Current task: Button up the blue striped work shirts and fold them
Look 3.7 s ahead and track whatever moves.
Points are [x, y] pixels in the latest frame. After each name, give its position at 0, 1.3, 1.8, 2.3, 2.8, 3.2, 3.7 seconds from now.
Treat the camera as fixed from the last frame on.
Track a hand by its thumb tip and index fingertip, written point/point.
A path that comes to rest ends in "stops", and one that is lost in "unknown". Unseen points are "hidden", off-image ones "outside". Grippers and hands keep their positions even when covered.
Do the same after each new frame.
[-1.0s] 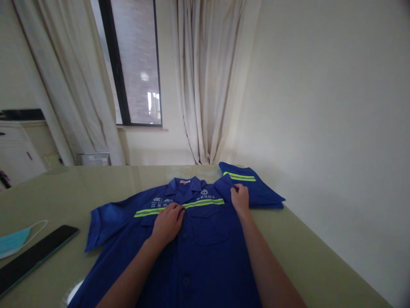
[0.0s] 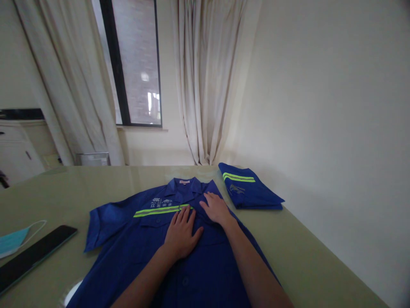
left hand: [202, 227]/[196, 210] [115, 204]/[104, 203] [113, 212]/[110, 211] [146, 187]/[149, 185] [159, 211]/[154, 200] [158, 209]/[153, 198] [153, 203]/[151, 197]
right hand: [202, 201]/[204, 194] [204, 202]/[213, 194] [204, 202]/[212, 194] [204, 202]/[212, 194] [205, 201]/[216, 193] [206, 198]/[218, 191] [205, 207]/[214, 196]

